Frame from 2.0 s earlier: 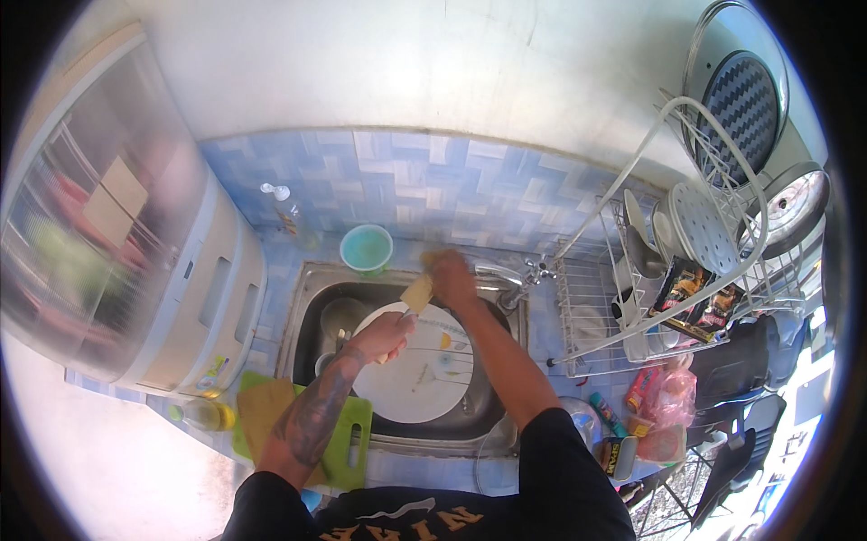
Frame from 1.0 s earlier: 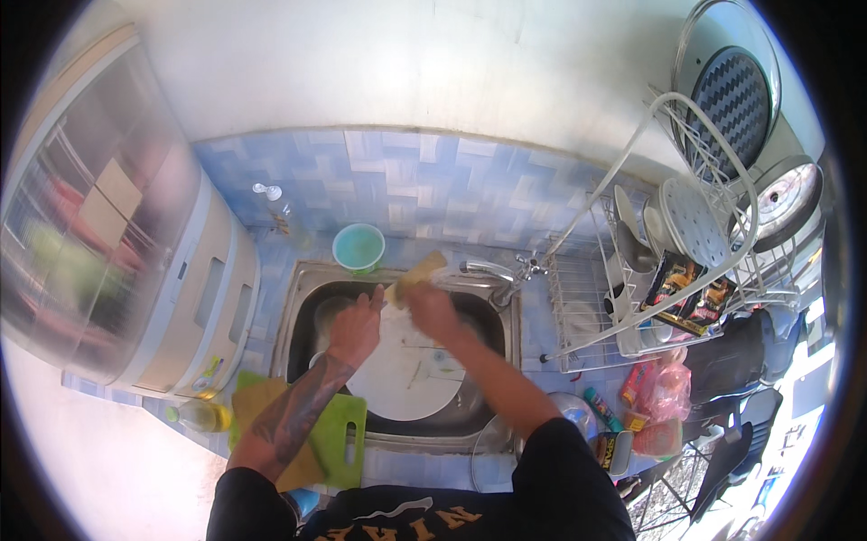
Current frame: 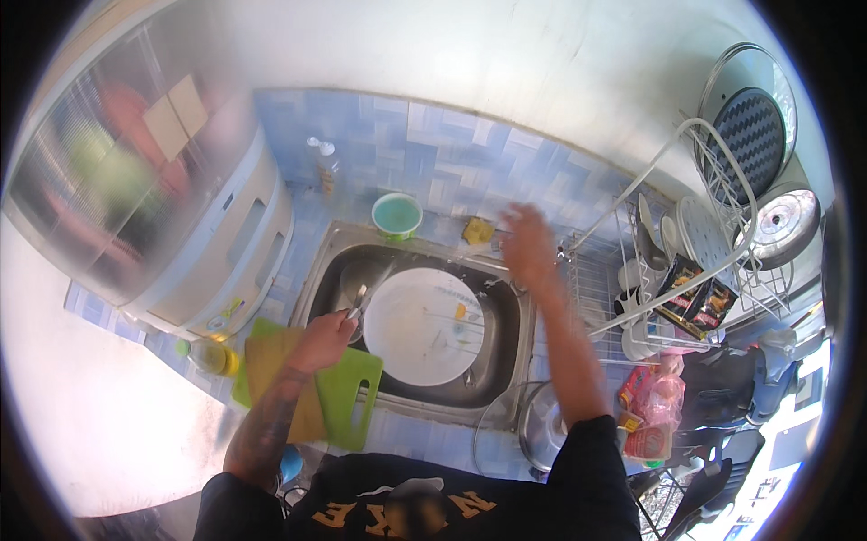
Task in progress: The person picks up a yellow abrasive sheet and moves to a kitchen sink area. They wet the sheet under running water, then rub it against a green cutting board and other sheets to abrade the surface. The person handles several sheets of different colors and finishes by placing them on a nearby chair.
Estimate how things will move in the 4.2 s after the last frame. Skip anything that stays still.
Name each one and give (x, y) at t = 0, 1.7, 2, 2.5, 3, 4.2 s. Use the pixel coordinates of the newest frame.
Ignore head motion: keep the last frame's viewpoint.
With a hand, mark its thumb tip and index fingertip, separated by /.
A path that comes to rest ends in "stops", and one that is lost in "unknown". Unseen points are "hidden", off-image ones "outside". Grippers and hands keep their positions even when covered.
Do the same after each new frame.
gold-bladed kitchen knife: (358, 306) (515, 443) (489, 451) (444, 404) (443, 404) (376, 487)
yellow-backed black sandpaper sheet: (282, 385) (307, 384) (308, 389) (301, 398) (297, 400) (303, 378)
left hand: (355, 323)/(353, 319) (332, 373)/(319, 340) (329, 369)/(321, 342) (325, 369)/(321, 349) (325, 384)/(322, 356) (319, 441)/(337, 372)
right hand: (502, 244)/(499, 221) (501, 470)/(496, 471) (477, 489)/(487, 473) (450, 447)/(471, 421) (448, 446)/(468, 423) (398, 519)/(396, 501)

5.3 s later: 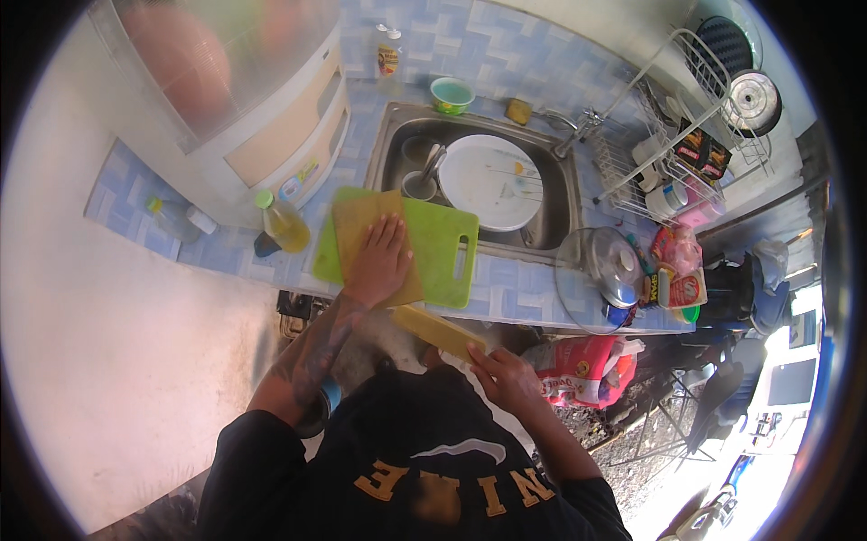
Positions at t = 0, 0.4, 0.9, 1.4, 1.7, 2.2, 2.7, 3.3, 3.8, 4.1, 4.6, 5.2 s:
gold-bladed kitchen knife: (450, 337) (451, 335) (442, 320) (454, 297) (453, 285) (449, 256) (442, 230) (459, 261) (441, 216) (437, 192) (461, 202) (435, 183)
left hand: (406, 254)/(399, 222) (405, 249)/(401, 222) (408, 256)/(400, 223) (409, 257)/(399, 221) (412, 262)/(401, 225) (417, 265)/(404, 229) (418, 254)/(402, 218) (413, 251)/(390, 214) (411, 250)/(380, 212) (414, 253)/(383, 214) (431, 311)/(428, 248) (392, 280)/(415, 248)
right hand: (475, 370)/(473, 348) (477, 367)/(475, 345) (458, 355)/(458, 332) (463, 338)/(466, 315) (467, 329)/(466, 301) (467, 303)/(460, 278) (460, 266)/(454, 242) (478, 307)/(469, 284) (461, 262)/(450, 241) (456, 237)/(450, 216) (468, 254)/(466, 230) (443, 255)/(444, 229)

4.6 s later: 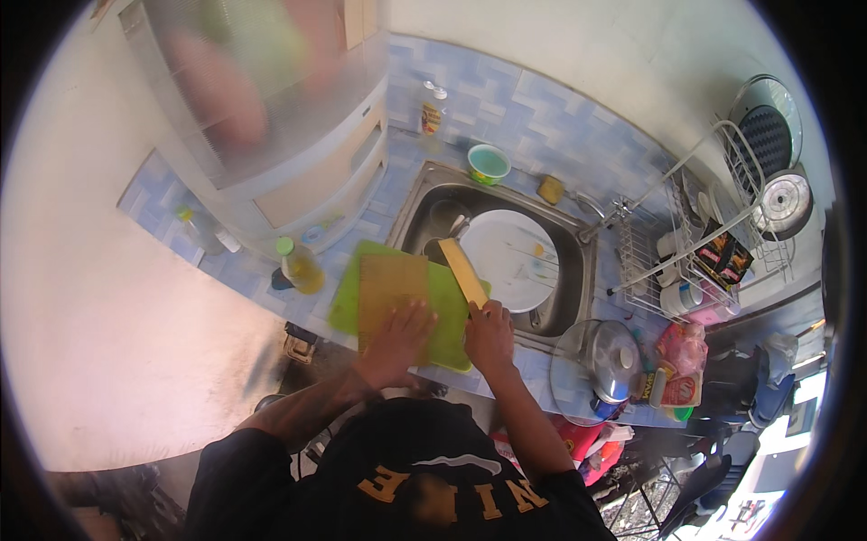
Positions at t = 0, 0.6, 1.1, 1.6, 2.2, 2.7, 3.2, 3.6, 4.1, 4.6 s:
gold-bladed kitchen knife: (469, 281) (451, 257) stops
yellow-backed black sandpaper sheet: (393, 298) (395, 295) (423, 269) (458, 294) (487, 314) (490, 307) (460, 300) stops
yellow-backed black sandpaper sheet: hidden hidden hidden hidden (401, 271) (406, 308) (378, 358) (378, 371) (370, 402) (366, 402)
left hand: (423, 374)/(432, 316) (391, 340)/(419, 315) (401, 256)/(412, 243) (439, 306)/(447, 283) (335, 235)/(352, 214) (420, 358)/(426, 325) (315, 331)/(318, 310) (386, 389)/(348, 322) (359, 391)/(361, 364) (355, 387)/(354, 366)
right hand: (470, 327)/(473, 303) (443, 326)/(450, 301) (440, 282)/(467, 239) (430, 323)/(465, 265) (509, 303)/(528, 273) (427, 327)/(427, 320) (416, 359)/(403, 348) (393, 375)/(397, 357) (397, 387)/(394, 374) (405, 385)/(394, 377)

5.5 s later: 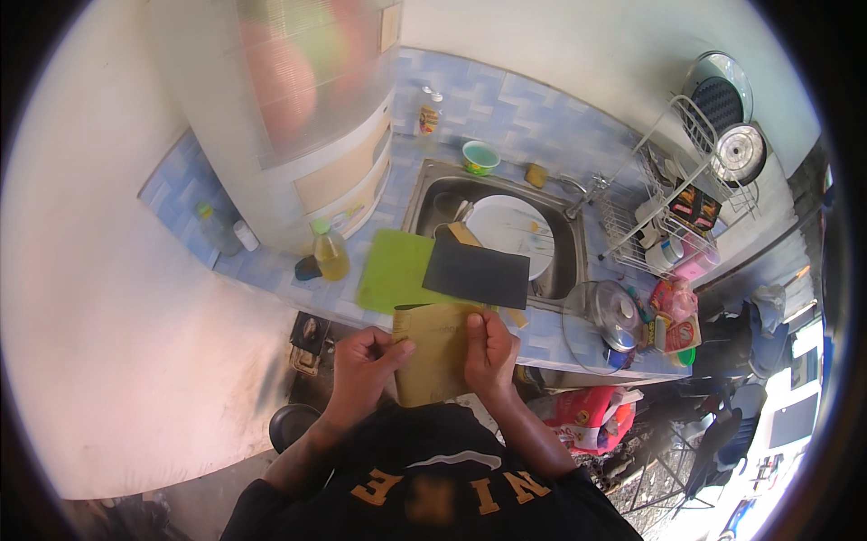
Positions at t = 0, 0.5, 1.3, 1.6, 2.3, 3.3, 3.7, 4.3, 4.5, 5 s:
gold-bladed kitchen knife: (463, 235) (463, 235) (463, 235) (463, 235) (463, 235) (463, 235) (463, 235) (516, 305) (487, 325) (464, 318)
yellow-backed black sandpaper sheet: (435, 353) (438, 353) (444, 398) (454, 406) (451, 321) (417, 299) (406, 299) (416, 303) (416, 304) (400, 304)
left hand: (405, 345)/(402, 347) (407, 308)/(402, 316) (434, 387)/(434, 383) (425, 410)/(432, 396) (446, 294)/(434, 289) (426, 315)/(405, 255) (432, 336)/(415, 279) (425, 309)/(416, 293) (425, 306)/(418, 294) (422, 293)/(391, 267)
right hand: (471, 316)/(468, 314) (469, 323)/(470, 321) (454, 395)/(463, 383) (475, 400)/(496, 393) (502, 282)/(502, 297) (507, 327)/(510, 285) (539, 302)/(531, 260) (570, 327)/(563, 309) (538, 343)/(531, 326) (501, 346)/(493, 328)

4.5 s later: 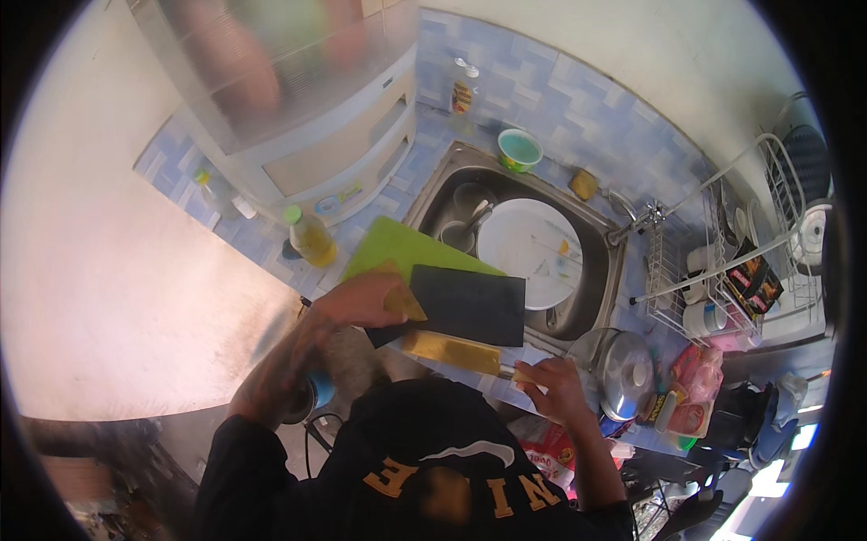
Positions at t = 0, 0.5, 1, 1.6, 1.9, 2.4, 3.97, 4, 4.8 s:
gold-bladed kitchen knife: (465, 356) (448, 336) (462, 344) (476, 329) (489, 324) (466, 363) (439, 307) (431, 303) (572, 257)
yellow-backed black sandpaper sheet: (467, 306) (467, 306) (467, 306) (467, 306) (467, 306) (467, 306) (467, 306) (467, 306) (471, 269)
yellow-backed black sandpaper sheet: (396, 310) (385, 301) (389, 296) (391, 293) (397, 295) (402, 298) (406, 292) (408, 290) (394, 281)
left hand: (403, 315)/(403, 298) (413, 295)/(384, 260) (416, 302)/(389, 261) (418, 308)/(392, 262) (424, 336)/(403, 264) (403, 339)/(409, 264) (417, 312)/(407, 271) (417, 314)/(408, 273) (504, 302)/(505, 254)
right hand: (521, 387)/(519, 367) (483, 375)/(478, 354) (507, 383)/(493, 364) (503, 382)/(498, 362) (521, 381)/(519, 363) (516, 403)/(509, 384) (462, 349)/(454, 327) (458, 343)/(450, 322) (558, 310)/(569, 288)

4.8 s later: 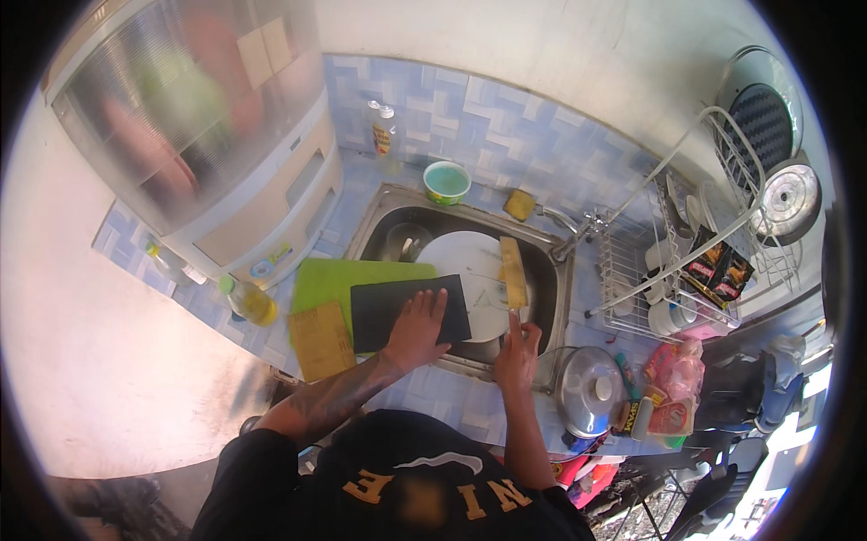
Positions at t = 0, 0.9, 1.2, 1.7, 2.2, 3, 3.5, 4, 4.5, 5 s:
gold-bladed kitchen knife: (513, 283) (509, 274) (509, 274) (509, 274) (509, 274) (509, 274) (509, 274) (509, 274) (512, 276) (493, 382)
yellow-backed black sandpaper sheet: (406, 312) (401, 310) (411, 320) (418, 325) (424, 330) (424, 342) (415, 397) (415, 327) (400, 327) (398, 328)
left hand: (448, 339)/(441, 292) (400, 322)/(393, 293) (406, 328)/(403, 304) (412, 331)/(412, 312) (415, 333)/(417, 322) (391, 322)/(394, 327) (425, 378)/(416, 370) (319, 282)/(319, 279) (406, 372)/(392, 311) (410, 362)/(402, 299)
right hand: (507, 338)/(515, 315) (448, 292)/(459, 261) (438, 302)/(432, 296) (450, 297)/(438, 297) (455, 293)/(449, 305) (453, 311)/(457, 320) (425, 380)/(444, 373) (455, 314)/(449, 323) (502, 318)/(515, 290) (541, 415)/(519, 395)

